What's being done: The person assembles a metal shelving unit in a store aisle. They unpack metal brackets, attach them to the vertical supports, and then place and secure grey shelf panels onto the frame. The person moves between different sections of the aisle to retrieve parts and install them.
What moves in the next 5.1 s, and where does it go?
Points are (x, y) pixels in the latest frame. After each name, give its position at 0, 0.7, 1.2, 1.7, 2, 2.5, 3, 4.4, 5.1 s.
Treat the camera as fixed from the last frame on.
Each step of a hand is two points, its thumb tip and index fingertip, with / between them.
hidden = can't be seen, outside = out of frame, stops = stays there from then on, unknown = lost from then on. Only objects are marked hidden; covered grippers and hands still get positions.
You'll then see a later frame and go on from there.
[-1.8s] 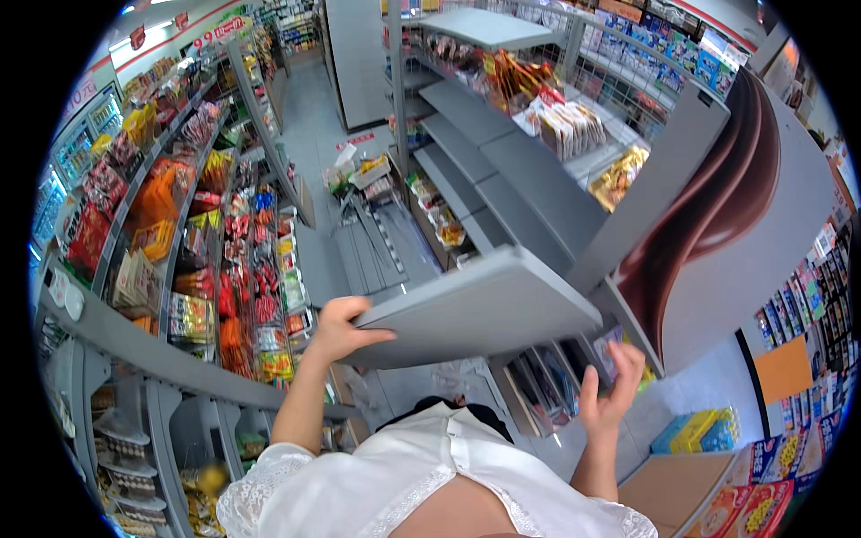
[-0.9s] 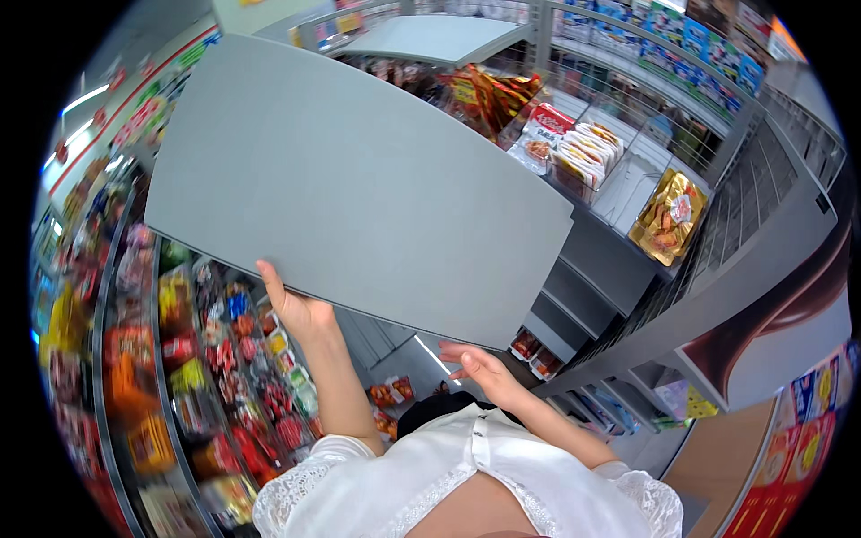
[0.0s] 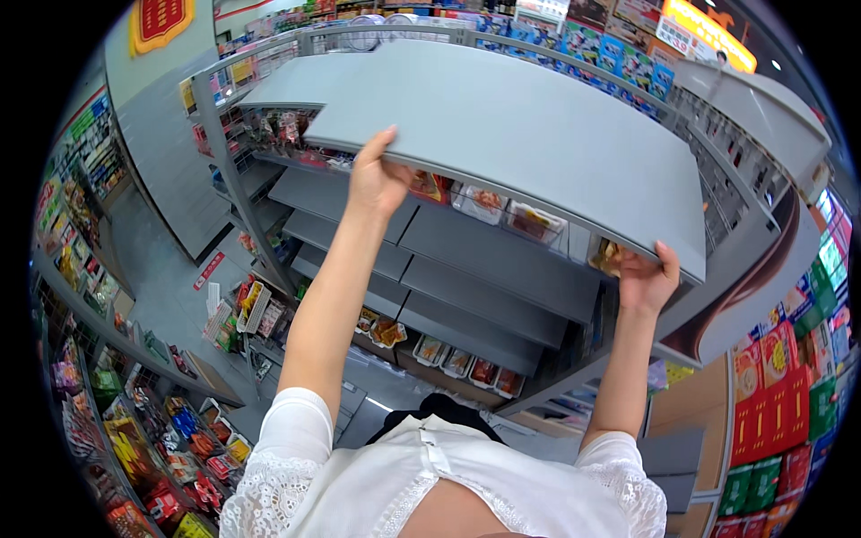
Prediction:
grey metal shelf panel: (525, 132) (551, 122) (537, 113) (541, 111) (537, 107) (555, 117) (531, 112) (531, 111) (567, 125)
left hand: (392, 132)/(398, 121) (479, 104)/(481, 100) (469, 108)/(467, 104) (477, 107)/(481, 107) (469, 103)/(469, 104) (440, 134)/(447, 124) (486, 123)/(488, 103) (448, 126)/(451, 98) (478, 142)/(493, 111)
right hand: (660, 245)/(654, 238) (673, 197)/(669, 186) (664, 186)/(661, 175) (669, 189)/(666, 179) (671, 192)/(669, 184) (672, 191)/(669, 183) (684, 200)/(679, 196) (676, 196)/(672, 188) (672, 218)/(673, 216)

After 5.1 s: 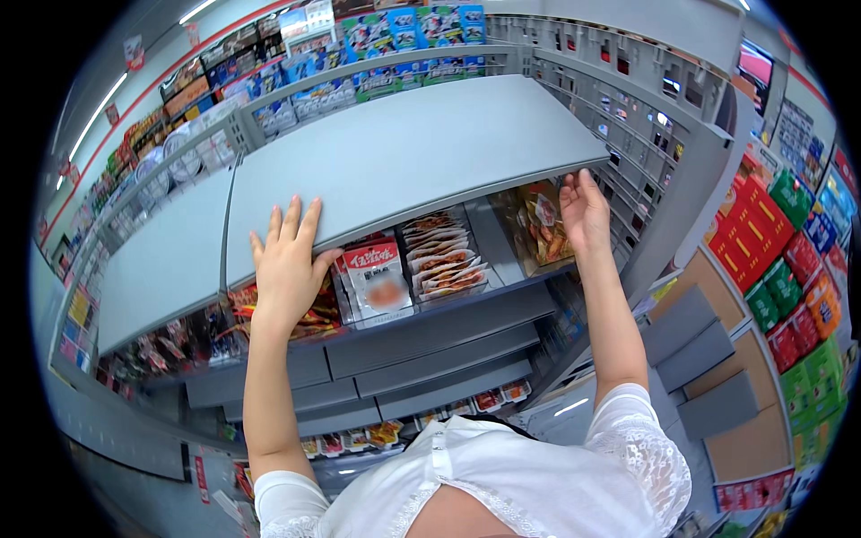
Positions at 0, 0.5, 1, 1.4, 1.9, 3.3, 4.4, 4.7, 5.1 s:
grey metal shelf panel: (410, 155) (423, 154) (419, 155) (424, 156) (425, 159) (374, 176) (377, 157) stops
left hand: (325, 251)/(315, 201) (295, 260)/(313, 206) unknown
right hand: (583, 174)/(582, 170) (585, 163)/(588, 152) (609, 172)/(592, 157) (609, 171)/(596, 161) (598, 171)/(589, 164) (562, 159)/(558, 144) (589, 209)/(586, 187) (552, 316)/(550, 304) (453, 404)/(445, 399)

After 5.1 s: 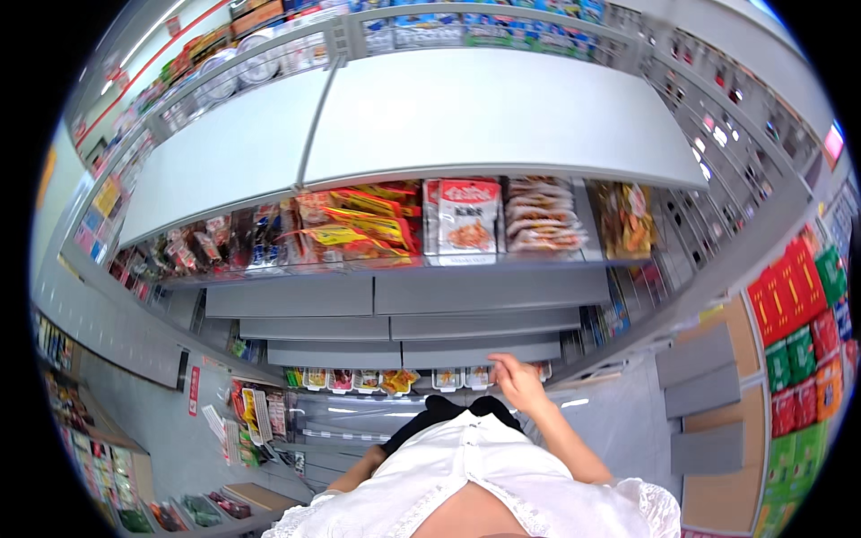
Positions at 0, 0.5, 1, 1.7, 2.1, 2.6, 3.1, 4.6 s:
left hand: (390, 455)/(386, 454) (420, 443)/(422, 442) (414, 487)/(415, 486) (403, 478)/(404, 479) (402, 457)/(402, 458) (437, 427)/(437, 430) (427, 427)/(423, 429) (629, 378)/(622, 377)
right hand: (500, 367)/(493, 359) (556, 472)/(553, 470) (548, 528)/(545, 529) (562, 499)/(557, 499) (554, 502)/(550, 501) (546, 512)/(542, 512) (547, 522)/(543, 521) (656, 480)/(650, 482)

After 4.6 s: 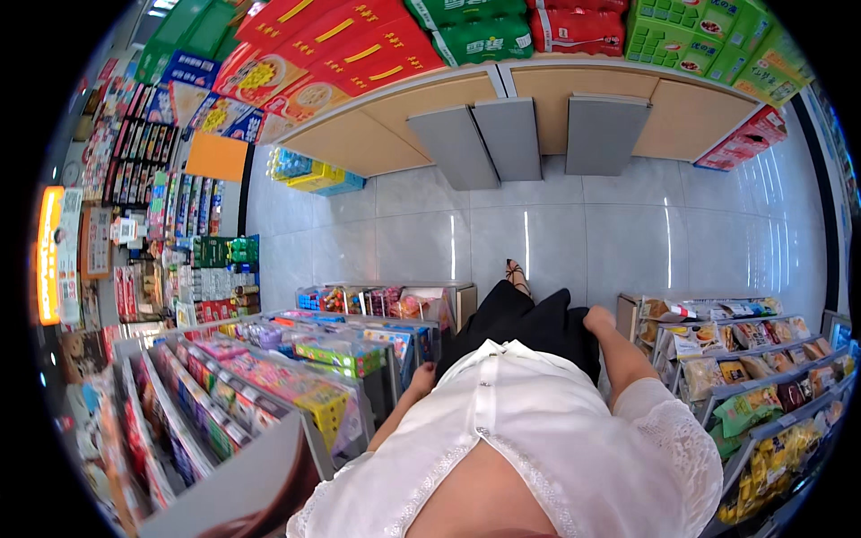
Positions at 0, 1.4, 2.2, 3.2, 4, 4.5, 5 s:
dark grey price label strip: hidden (535, 129) (573, 147) (467, 115) (553, 143) (532, 132) (516, 208)
light blue-grey price label strip: hidden hidden (488, 138) (452, 135) (470, 168) (471, 222) hidden
left hand: (438, 365)/(438, 368) (507, 116)/(509, 125) (480, 136)/(477, 140) (458, 132)/(454, 138) (450, 175)/(448, 175) (441, 233)/(438, 241) (463, 229)/(456, 231)
right hand: (590, 320)/(592, 319) (530, 131)/(530, 131) (577, 150)/(575, 146) (467, 124)/(469, 122) (466, 127)/(463, 124) (459, 128)/(459, 123) (424, 229)/(426, 226)

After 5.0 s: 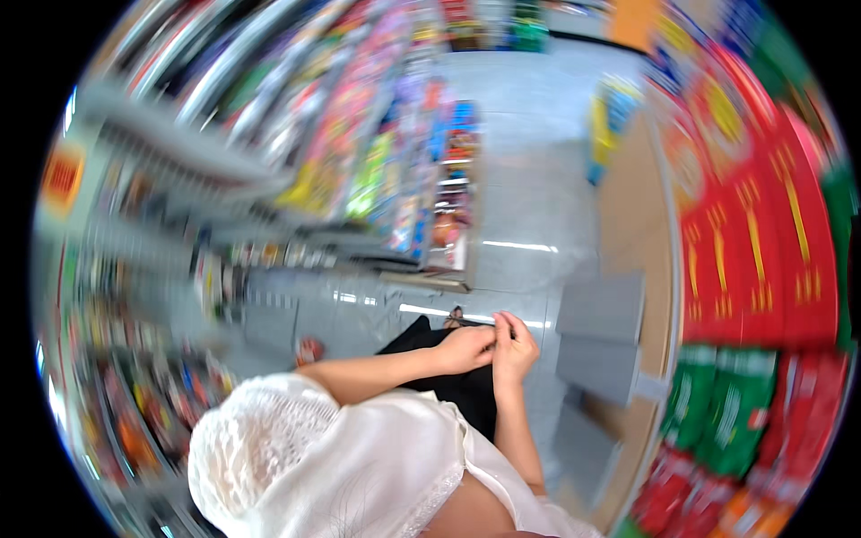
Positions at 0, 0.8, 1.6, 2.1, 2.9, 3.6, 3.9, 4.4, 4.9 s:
dark grey price label strip: (518, 390) (293, 329) (193, 321) (177, 287) (188, 302) (154, 259) (149, 246) (154, 210) (154, 233)
light blue-grey price label strip: hidden hidden hidden hidden hidden (151, 270) (144, 255) (142, 231) (142, 232)
left hand: (497, 353)/(497, 344) (304, 338)/(300, 335) (190, 324)/(186, 318) (192, 314)/(192, 314) (197, 300)/(197, 289) (139, 267)/(145, 257) (132, 254)/(138, 241) (127, 220)/(133, 209) (130, 218)/(135, 215)
right hand: (501, 318)/(506, 315) (288, 336)/(284, 319) (198, 334)/(194, 327) (159, 274)/(164, 272) (193, 300)/(191, 285) (167, 260)/(172, 243) (166, 247)/(169, 230) (163, 225)/(162, 208) (128, 88)/(128, 76)

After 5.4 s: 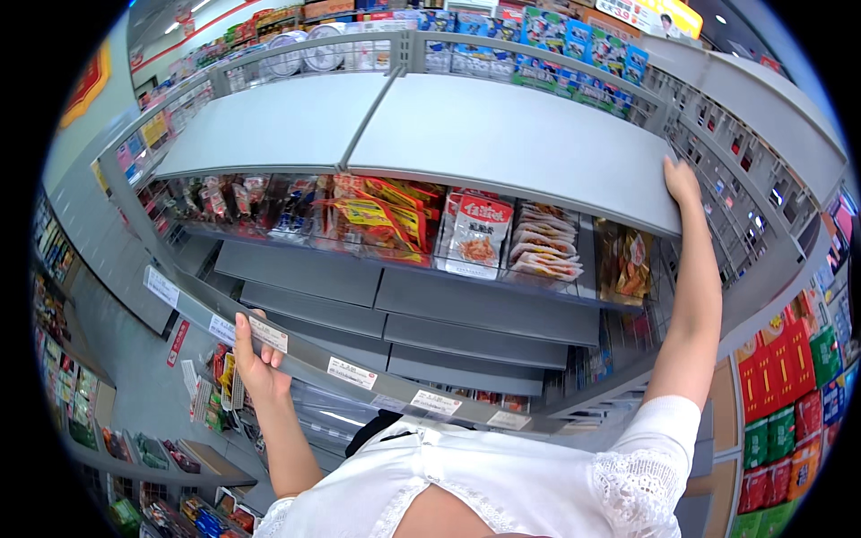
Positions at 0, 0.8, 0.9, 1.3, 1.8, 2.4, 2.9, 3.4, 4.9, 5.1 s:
dark grey price label strip: (357, 374) (374, 376) (375, 377) (379, 379) (383, 377) (453, 365) (462, 365) (520, 218) (521, 181) (529, 187)
light blue-grey price label strip: (303, 370) (325, 375) (325, 378) (322, 379) (327, 384) (361, 382) (368, 366) (306, 327) (367, 113) (372, 111)
left hand: (235, 316)/(253, 318) (255, 316)/(273, 315) (256, 319)/(273, 318) (264, 324)/(277, 328) (263, 327)/(276, 334) (297, 319)/(314, 311) (334, 318)/(361, 308) (309, 296)/(330, 295) (351, 158)/(350, 150) (348, 160)/(349, 154)
right hand: (664, 156)/(680, 161) (678, 168)/(679, 186) (677, 169)/(678, 185) (680, 170)/(682, 184) (683, 168)/(683, 148) (469, 376)/(472, 367) (488, 383)/(496, 371) (596, 268)/(611, 258) (599, 200)/(624, 196) (589, 204)/(607, 195)

